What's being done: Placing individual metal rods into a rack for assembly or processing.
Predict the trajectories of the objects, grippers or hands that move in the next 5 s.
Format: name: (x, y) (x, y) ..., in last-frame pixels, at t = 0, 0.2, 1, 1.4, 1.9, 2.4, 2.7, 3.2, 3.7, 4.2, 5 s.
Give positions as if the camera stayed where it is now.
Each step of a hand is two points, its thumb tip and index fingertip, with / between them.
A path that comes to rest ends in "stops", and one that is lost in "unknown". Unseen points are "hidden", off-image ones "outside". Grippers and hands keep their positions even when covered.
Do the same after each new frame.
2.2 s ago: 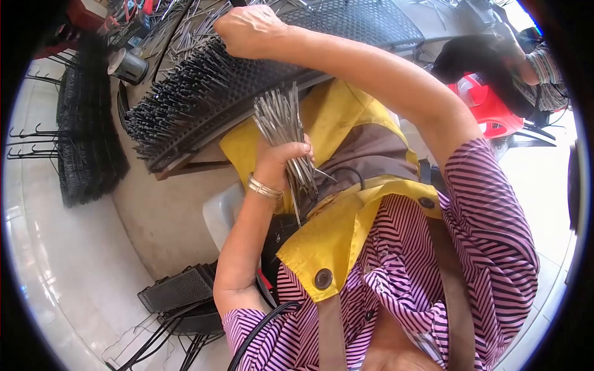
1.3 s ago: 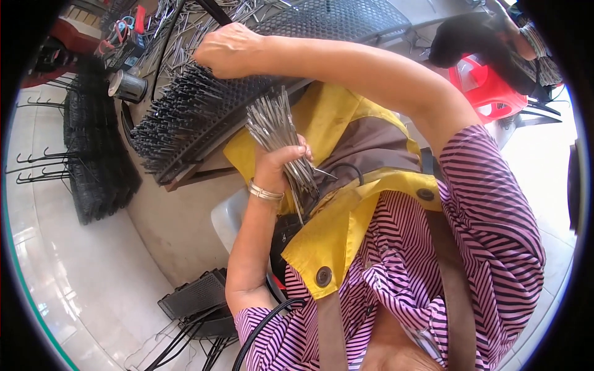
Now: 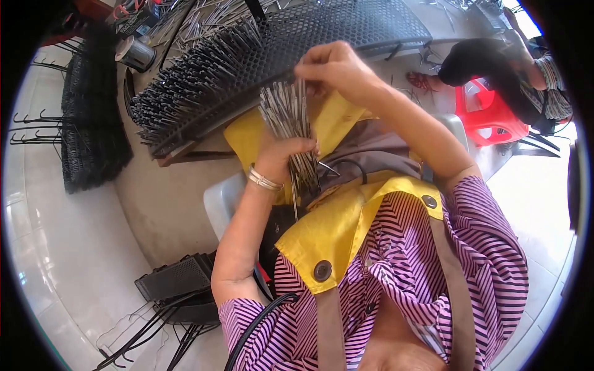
bundle of metal rods: (292, 137) (291, 137) (288, 143) (289, 142) (287, 141) (287, 142) (290, 145) (288, 143) (282, 144) (289, 143) (290, 145)
few thin metal rods: (303, 100) (302, 79) (252, 39) (251, 38) hidden hidden hidden hidden hidden hidden hidden
few thin metal rods: hidden hidden hidden hidden hidden hidden hidden (274, 59) (294, 89) (306, 94) (283, 43)
left hand: (311, 144)/(307, 118) (309, 143)/(304, 117) (305, 148)/(298, 124) (306, 149)/(301, 125) (307, 146)/(301, 129) (304, 147)/(299, 126) (310, 151)/(302, 124) (308, 150)/(302, 122) (296, 137)/(295, 125) (296, 135)/(303, 128) (302, 139)/(302, 127)
right hand: (296, 69)/(299, 75) (302, 46)/(304, 54) (249, 27)/(251, 21) (251, 24)/(250, 23) (230, 33)/(230, 31) (243, 56)/(259, 48) (277, 105)/(281, 100) (285, 23)/(285, 28) (290, 56)/(293, 61) (309, 60)/(311, 68) (300, 15)/(297, 19)

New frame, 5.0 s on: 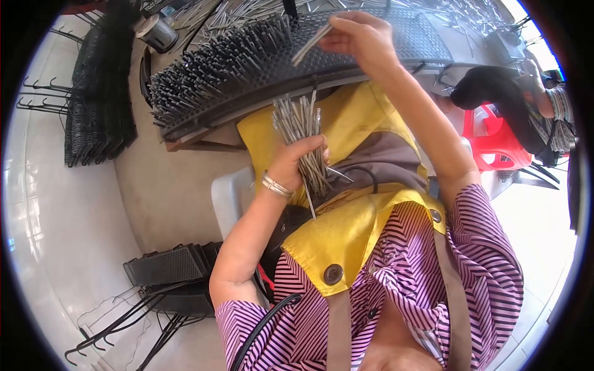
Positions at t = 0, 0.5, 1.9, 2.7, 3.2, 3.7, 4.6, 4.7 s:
few thin metal rods: (313, 43) (283, 34) hidden hidden hidden hidden hidden hidden
right hand: (334, 18)/(330, 22) (293, 17)/(294, 13) (284, 62)/(288, 52) (305, 8)/(311, 16) (264, 41)/(275, 36) (304, 95)/(313, 103) (329, 20)/(325, 23) (323, 18)/(321, 22)

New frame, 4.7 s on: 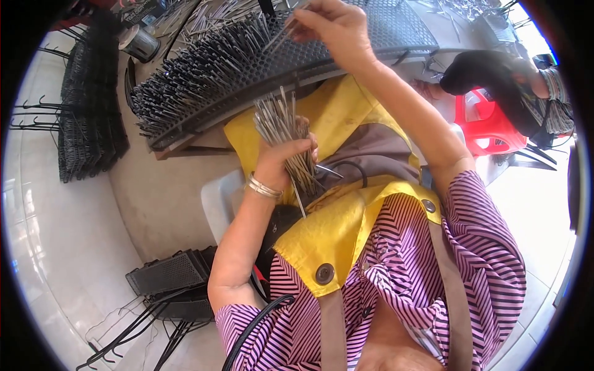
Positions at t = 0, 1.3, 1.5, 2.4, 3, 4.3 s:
right hand: (299, 14)/(298, 18) (239, 41)/(233, 38) (228, 42)/(219, 41) (237, 46)/(236, 44) (231, 37)/(239, 35) (269, 78)/(276, 69)

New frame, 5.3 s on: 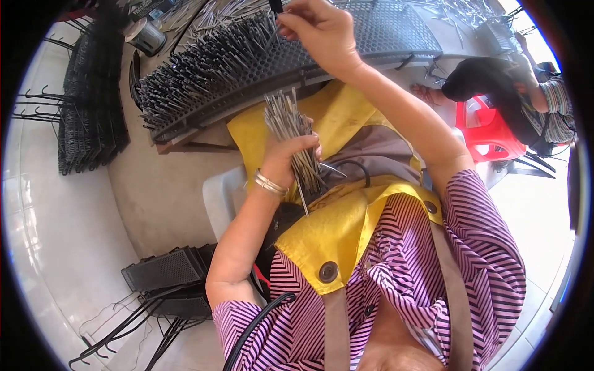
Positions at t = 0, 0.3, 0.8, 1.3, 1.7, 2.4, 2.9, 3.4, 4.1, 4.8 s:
few thin metal rods: (277, 33) (261, 41) hidden hidden hidden hidden hidden hidden hidden hidden
left hand: (314, 139)/(308, 123) (315, 140)/(309, 123) (316, 140)/(309, 124) (314, 139)/(309, 122) (312, 138)/(309, 123) (312, 137)/(309, 121) (312, 138)/(307, 123) (313, 141)/(309, 124) (321, 149)/(316, 124) (329, 160)/(318, 127)
right hand: (284, 17)/(288, 13) (268, 18)/(272, 14) (246, 36)/(246, 26) (257, 51)/(252, 46) (260, 29)/(257, 23) (263, 34)/(258, 31) (261, 32)/(255, 30) (248, 41)/(239, 35) (301, 76)/(303, 85) (267, 17)/(270, 13)

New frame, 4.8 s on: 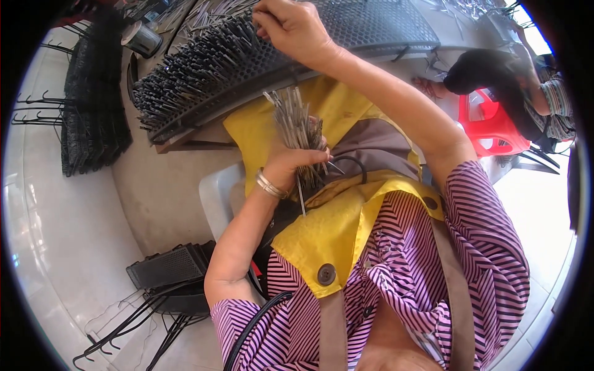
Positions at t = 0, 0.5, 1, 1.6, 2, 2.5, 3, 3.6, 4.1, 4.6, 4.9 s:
bundle of metal rods: (301, 139) (297, 139) (274, 134) (250, 131) (220, 134) (223, 143) (210, 152) (227, 141) (274, 151) (250, 142) (254, 142)
thin metal rod: hidden hidden hidden hidden hidden hidden hidden (301, 86) (260, 36) hidden hidden
left hand: (324, 156)/(314, 123) (318, 149)/(314, 129) (298, 129)/(294, 118) (269, 119)/(258, 108) (232, 122)/(222, 107) (238, 135)/(224, 120) (222, 142)/(211, 126) (249, 137)/(234, 118) (300, 154)/(293, 142) (274, 142)/(268, 131) (279, 143)/(270, 135)
right hand: (255, 15)/(258, 12) (246, 24)/(247, 22) (269, 75)/(270, 65) (309, 143)/(308, 144) (285, 153)/(284, 140) (277, 157)/(279, 153) (278, 153)/(278, 145) (307, 76)/(309, 68) (262, 18)/(263, 9) (255, 18)/(251, 16) (257, 17)/(254, 14)

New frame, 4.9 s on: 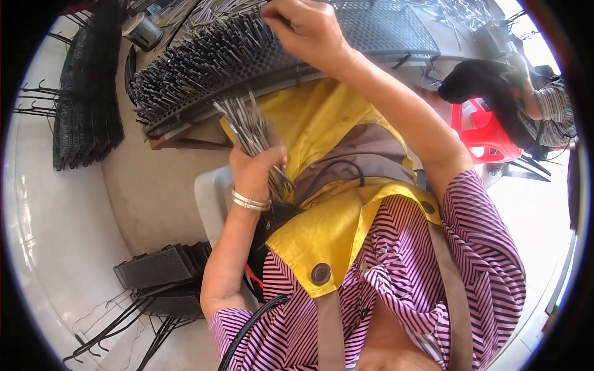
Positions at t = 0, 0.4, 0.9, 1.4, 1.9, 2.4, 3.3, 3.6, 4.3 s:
bundle of metal rods: (257, 146) (260, 148) (268, 148) (276, 150) (279, 153) (289, 156) (275, 151) (274, 152) hidden
few thin metal rods: hidden hidden hidden hidden hidden (287, 106) (273, 45) (266, 47) hidden
left hand: (282, 149)/(274, 140) (287, 153)/(278, 144) (293, 158)/(286, 144) (300, 160)/(293, 146) (304, 168)/(296, 138) (309, 166)/(305, 148) (295, 156)/(290, 145) (295, 154)/(290, 143) unknown
right hand: (274, 17)/(273, 13) (270, 19)/(266, 16) (271, 17)/(269, 16) (259, 32)/(253, 27) (255, 65)/(256, 47) (274, 80)/(275, 88) (288, 14)/(289, 19) (274, 21)/(276, 23) (239, 45)/(245, 36)

